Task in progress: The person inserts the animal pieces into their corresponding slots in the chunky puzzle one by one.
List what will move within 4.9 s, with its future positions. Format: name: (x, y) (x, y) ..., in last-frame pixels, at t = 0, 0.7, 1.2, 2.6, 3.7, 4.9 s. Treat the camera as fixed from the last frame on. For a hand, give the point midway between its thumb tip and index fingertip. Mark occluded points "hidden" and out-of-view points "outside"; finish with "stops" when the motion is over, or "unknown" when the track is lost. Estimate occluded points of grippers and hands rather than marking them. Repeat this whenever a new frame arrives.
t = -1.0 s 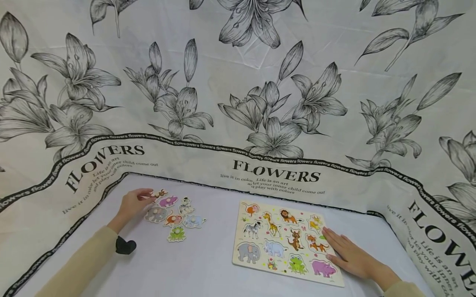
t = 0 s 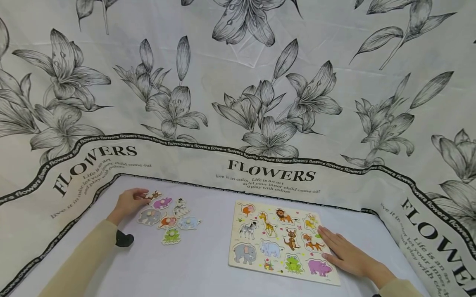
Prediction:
brown kangaroo puzzle piece: (154, 196) (154, 196) (155, 195) (152, 195) (175, 202) (208, 211)
left hand: (158, 196) (160, 196) (160, 196) (159, 194) (183, 201) (217, 210)

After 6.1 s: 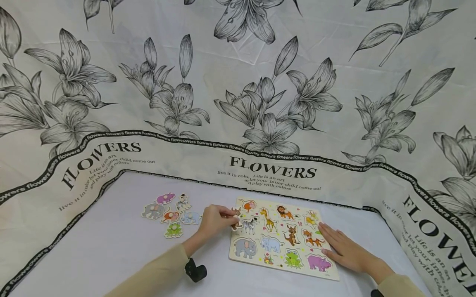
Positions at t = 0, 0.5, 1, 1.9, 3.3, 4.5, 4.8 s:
brown kangaroo puzzle piece: (236, 218) (250, 221) (263, 225) (280, 231) (292, 235) stops
left hand: (245, 217) (259, 220) (272, 222) (289, 227) (300, 232) stops

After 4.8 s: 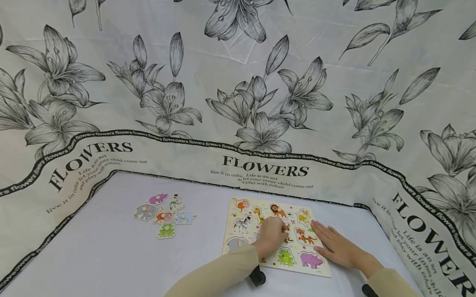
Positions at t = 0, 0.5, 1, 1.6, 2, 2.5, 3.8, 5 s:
left hand: (294, 232) (294, 234) (281, 229) (264, 225) (251, 224) (231, 222) (181, 209) (155, 204)

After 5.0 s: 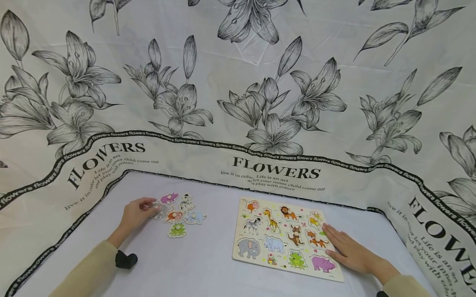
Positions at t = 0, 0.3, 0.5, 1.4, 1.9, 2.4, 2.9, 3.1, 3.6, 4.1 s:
gray elephant puzzle piece: (158, 212) (158, 212) (158, 212) (159, 212) (159, 212) (161, 211) (166, 212) (169, 213) (180, 216) (189, 219)
left hand: (166, 203) (166, 205) (166, 206) (167, 208) (166, 209) (166, 207) (171, 209) (176, 211) (186, 214) (195, 216)

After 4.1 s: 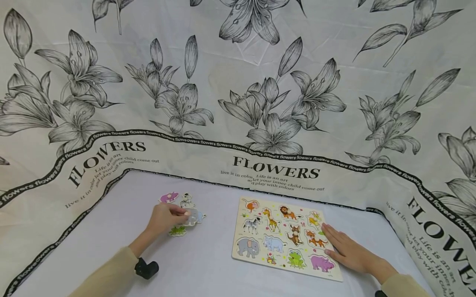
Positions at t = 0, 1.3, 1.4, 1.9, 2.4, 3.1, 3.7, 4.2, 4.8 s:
gray elephant puzzle piece: (190, 217) (218, 230) (221, 232) (234, 237) (241, 241) (248, 247) stops
left hand: (195, 215) (224, 226) (227, 228) (239, 234) (246, 238) (254, 243) stops

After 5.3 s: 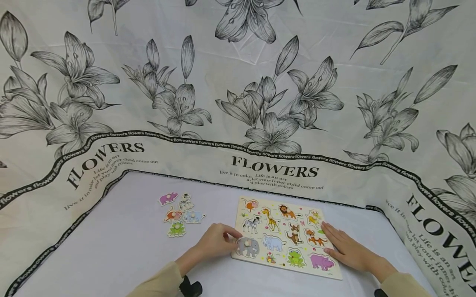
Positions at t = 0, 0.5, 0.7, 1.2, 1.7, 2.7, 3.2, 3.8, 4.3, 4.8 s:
green frog puzzle piece: (177, 229) (177, 229) (177, 229) (177, 229) (177, 229) (179, 229) (178, 229) (181, 227) (191, 229) (204, 235)
left hand: (248, 241) (228, 233) (219, 233) (197, 223) (188, 225) (187, 226) (187, 226) (189, 223) (199, 225) (212, 231)

